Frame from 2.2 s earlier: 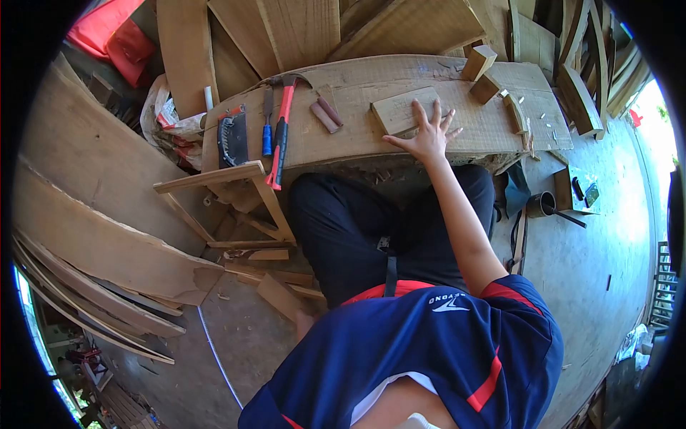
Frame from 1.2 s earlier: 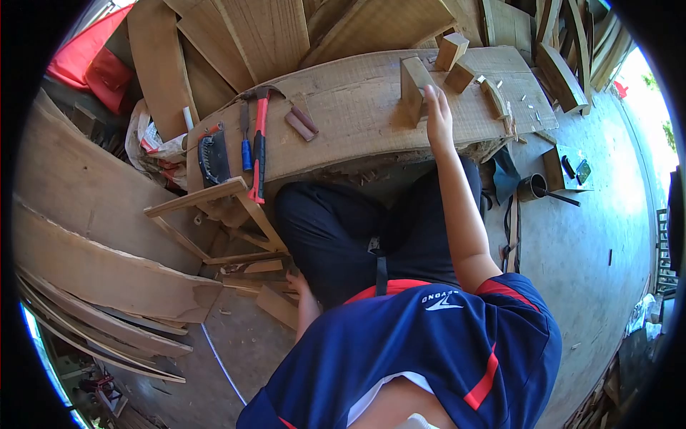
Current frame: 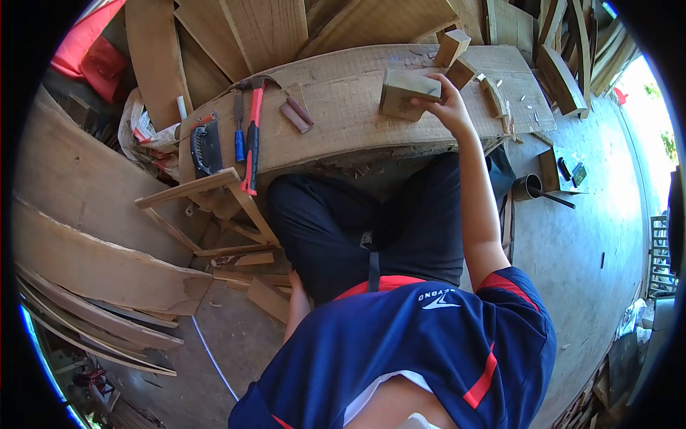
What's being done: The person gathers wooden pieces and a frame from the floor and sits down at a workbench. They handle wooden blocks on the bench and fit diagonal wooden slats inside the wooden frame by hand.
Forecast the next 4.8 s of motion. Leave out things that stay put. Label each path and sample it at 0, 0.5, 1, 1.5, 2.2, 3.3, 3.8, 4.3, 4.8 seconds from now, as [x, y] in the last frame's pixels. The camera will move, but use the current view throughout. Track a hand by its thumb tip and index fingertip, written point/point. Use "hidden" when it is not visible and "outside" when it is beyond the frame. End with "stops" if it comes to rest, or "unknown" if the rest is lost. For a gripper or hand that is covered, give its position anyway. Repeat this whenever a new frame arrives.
thick rectangular wooden block: [408, 94] [396, 138] [392, 142] [392, 143] [391, 143] [391, 144] [387, 140] [386, 143] [377, 132]
right hand: [413, 102]/[419, 79] [411, 166]/[403, 146] [398, 170]/[402, 158] [397, 170]/[400, 157] [398, 171]/[401, 159] [397, 171]/[404, 157] [386, 173]/[383, 153] [390, 174]/[383, 156] [380, 160]/[377, 145]

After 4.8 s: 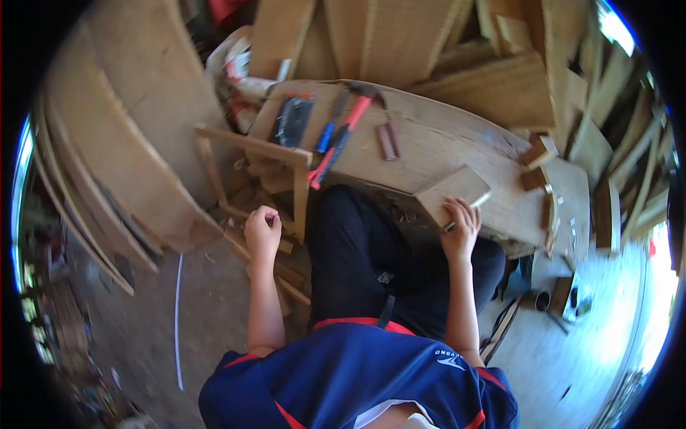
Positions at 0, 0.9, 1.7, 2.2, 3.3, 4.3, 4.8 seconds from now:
rectangular wooden frame: [257, 184] [257, 184] [257, 184] [257, 184] [257, 184] [257, 184] [242, 193]
left hand: [274, 213]/[272, 215] outside [352, 267]/[334, 244] [352, 247]/[327, 233] [326, 257]/[311, 242] [309, 196]/[287, 183] [249, 182]/[247, 186]
right hand: [441, 221]/[447, 207] [438, 211]/[451, 196] [440, 218]/[453, 189] [428, 216]/[448, 188] [426, 217]/[447, 188] [432, 216]/[448, 189] [427, 218]/[460, 192]

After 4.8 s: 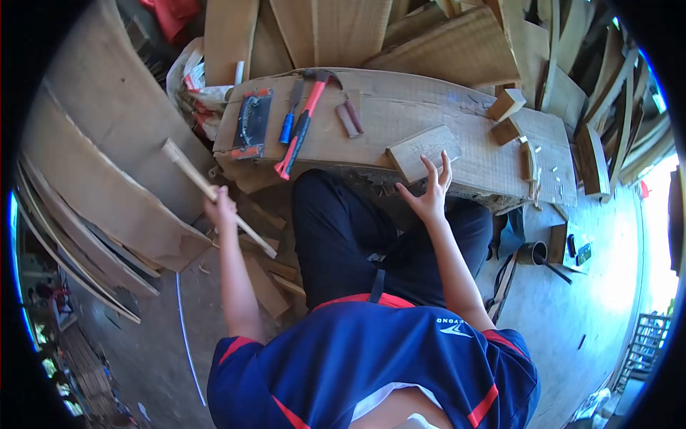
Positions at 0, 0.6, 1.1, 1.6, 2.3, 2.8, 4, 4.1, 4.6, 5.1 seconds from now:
thick rectangular wooden block: [423, 152] [426, 148] [450, 164] [491, 291] [482, 304] [470, 319] stops
rectangular wooden frame: [219, 198] [186, 209] [197, 186] [173, 181] [357, 194] [344, 189] [412, 212] [413, 213] [414, 215] [398, 209]
left hand: [222, 186]/[220, 191] [199, 296]/[193, 282] [190, 346]/[176, 319] [159, 388]/[142, 356] [289, 243]/[299, 228] [268, 205]/[290, 186] [350, 166]/[350, 174] [355, 163]/[354, 170] [350, 167]/[352, 184] [328, 167]/[333, 183]
right hand: [399, 187]/[426, 155] [404, 179]/[438, 133] [421, 160]/[467, 132] [479, 282]/[510, 283] [503, 253]/[515, 256] [431, 190]/[426, 198] [484, 218]/[482, 234] [486, 221]/[484, 237] [486, 222]/[484, 240] [472, 213]/[473, 228]

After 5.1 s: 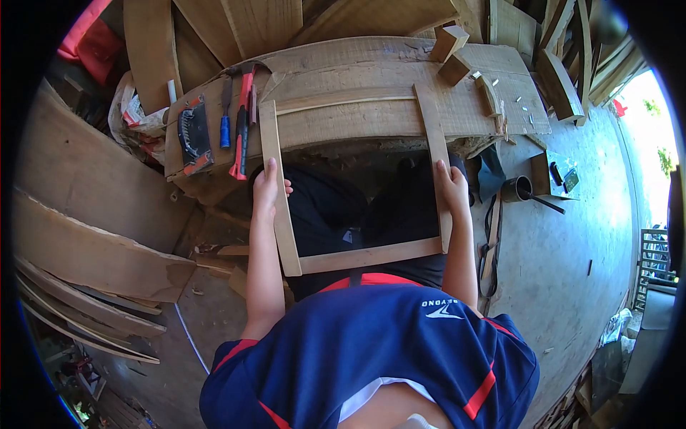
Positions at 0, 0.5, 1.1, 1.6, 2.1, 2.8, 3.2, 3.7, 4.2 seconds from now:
left hand: [272, 157]/[283, 172] [287, 150]/[270, 154] [320, 122]/[308, 101] [341, 130]/[343, 104] [348, 134]/[347, 109] [350, 256]/[299, 210] [353, 249]/[308, 203] [349, 236]/[337, 203] [347, 241]/[292, 205]
right hand: [438, 162]/[444, 178] [446, 157]/[462, 147] [414, 114]/[421, 95] [391, 132]/[386, 105] [386, 136]/[381, 108] [404, 248]/[452, 205] [398, 247]/[438, 197] [403, 235]/[406, 214] [399, 233]/[429, 191]

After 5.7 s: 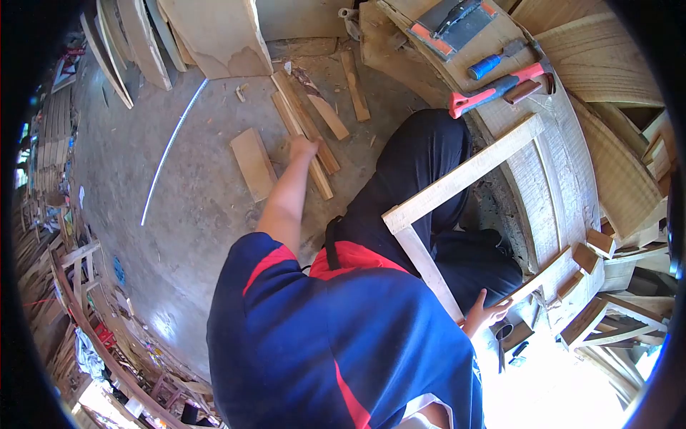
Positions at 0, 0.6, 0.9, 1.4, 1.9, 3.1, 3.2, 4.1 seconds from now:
rectangular wooden frame: [488, 225] [492, 223] [495, 233] [495, 237] [493, 234] [508, 247] stops
long wooden slat: [305, 123] [271, 102] [435, 106] [480, 170] [472, 171] [491, 169] stops
left hand: [318, 138]/[306, 142] [281, 150]/[285, 147] [381, 150]/[385, 126] [436, 177]/[447, 166] [423, 182]/[435, 169] [446, 177]/[457, 165] stops
right hand: [485, 290]/[514, 300] [505, 297]/[519, 304] [508, 298]/[525, 304] [510, 298]/[526, 305] [510, 297]/[527, 305] [522, 181]/[543, 171] stops

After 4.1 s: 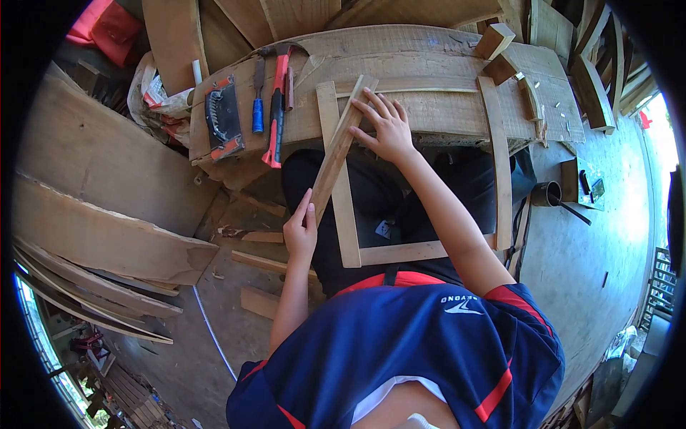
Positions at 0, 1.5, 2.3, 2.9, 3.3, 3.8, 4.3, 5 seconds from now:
long wooden slat: [339, 150] [338, 150] [338, 150] [338, 150] [337, 152] [342, 158] [344, 166] [343, 159]
left hand: [312, 204]/[310, 190] [311, 204]/[309, 191] [311, 204]/[309, 189] [312, 205]/[310, 191] [311, 204]/[310, 188] [321, 207]/[319, 188] [329, 209]/[324, 188] [322, 206]/[319, 190]

